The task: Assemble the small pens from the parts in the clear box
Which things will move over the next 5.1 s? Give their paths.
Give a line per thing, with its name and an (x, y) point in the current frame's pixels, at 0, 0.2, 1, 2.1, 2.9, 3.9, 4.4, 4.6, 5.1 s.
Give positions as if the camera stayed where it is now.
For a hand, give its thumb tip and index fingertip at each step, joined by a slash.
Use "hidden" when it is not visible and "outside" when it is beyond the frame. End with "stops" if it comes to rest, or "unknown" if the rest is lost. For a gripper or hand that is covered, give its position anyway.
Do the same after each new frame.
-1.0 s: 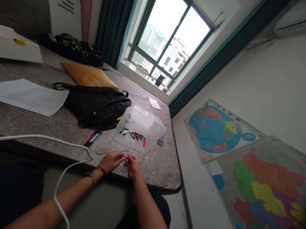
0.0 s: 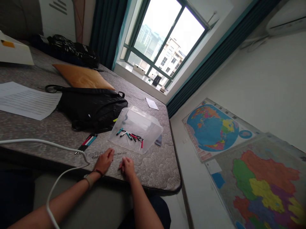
red pen: (110, 153) (108, 150) (122, 159) (106, 149) (122, 157) (132, 154) (124, 158) (121, 154) (128, 159)
left hand: (115, 152)/(115, 155) (111, 149)/(112, 152) (121, 161)/(122, 162) (109, 148)/(111, 150) (118, 163)/(122, 155) (124, 152)/(121, 154) (125, 160)/(122, 159) (126, 156)/(120, 156) (130, 162)/(129, 160)

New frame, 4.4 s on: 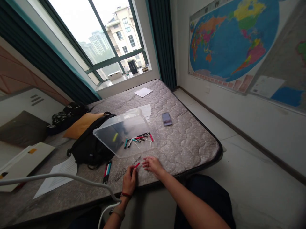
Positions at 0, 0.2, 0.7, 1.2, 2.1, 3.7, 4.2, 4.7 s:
red pen: (136, 166) (129, 167) (138, 165) (134, 165) (124, 172) (134, 176) hidden hidden
left hand: (136, 169)/(136, 168) (133, 165)/(132, 168) (142, 166)/(143, 164) (139, 167)/(139, 166) (131, 171)/(131, 173) (141, 178)/(139, 178) unknown
right hand: (145, 160)/(144, 160) (150, 153)/(147, 152) (151, 153)/(141, 158) (140, 160)/(138, 162) (142, 157)/(143, 164) (137, 171)/(142, 173) (139, 167)/(140, 170) (141, 163)/(140, 168)

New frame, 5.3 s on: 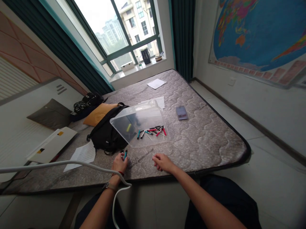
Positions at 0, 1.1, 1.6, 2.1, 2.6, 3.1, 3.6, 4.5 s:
teal pen with black grip: (125, 155) (154, 156) (151, 157) (153, 156) (153, 154) (152, 155) (152, 157) (147, 163)
left hand: (128, 157)/(125, 156) (153, 159)/(155, 155) (150, 159)/(150, 164) (152, 159)/(152, 163) (154, 158)/(153, 154) (151, 155)/(151, 156) (151, 159)/(150, 161) (146, 163)/(146, 171)
right hand: (153, 159)/(153, 162) (157, 151)/(158, 160) (154, 156)/(154, 160) (153, 156)/(154, 162) (156, 152)/(158, 158) (155, 153)/(157, 159) (154, 155)/(156, 161) (151, 161)/(151, 163)

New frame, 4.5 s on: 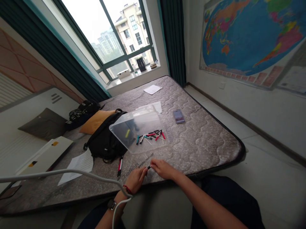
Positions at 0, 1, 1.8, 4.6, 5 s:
teal pen with black grip: (148, 168) hidden (124, 169) (147, 162) (147, 165)
right hand: (152, 166)/(152, 168) (154, 164)/(153, 164) (139, 173)/(142, 172) unknown

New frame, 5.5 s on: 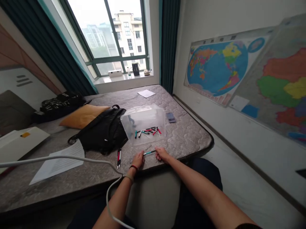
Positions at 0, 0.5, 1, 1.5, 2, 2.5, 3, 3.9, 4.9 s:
teal pen with black grip: (149, 153) (149, 153) (150, 153) (150, 153) (149, 154) (149, 154) (148, 153) (141, 149) (138, 148)
left hand: (144, 150)/(144, 159) (144, 150)/(144, 157) (146, 154)/(146, 156) (147, 155)/(145, 156) (144, 153)/(144, 158) (144, 153)/(144, 158) (143, 153)/(143, 157) (137, 151)/(137, 154) (134, 150)/(135, 153)
right hand: (154, 147)/(156, 154) (154, 148)/(156, 155) (154, 147)/(156, 155) (156, 146)/(157, 153) (155, 149)/(155, 152) (154, 149)/(155, 154) (154, 148)/(155, 154) (155, 150)/(158, 151) (156, 151)/(161, 151)

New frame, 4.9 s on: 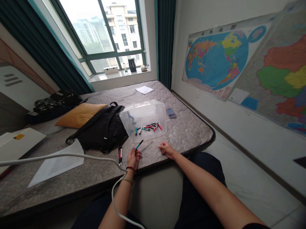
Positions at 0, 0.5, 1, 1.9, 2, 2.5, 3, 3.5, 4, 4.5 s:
teal pen with black grip: (139, 145) (139, 146) (139, 145) (139, 145) (139, 144) (144, 148) stops
right hand: (158, 147)/(163, 147) (158, 146)/(160, 143) (148, 147)/(152, 143) (153, 136)/(151, 140) (155, 134)/(153, 138) (151, 137)/(153, 146) (148, 142)/(152, 149) (151, 140)/(152, 146) stops

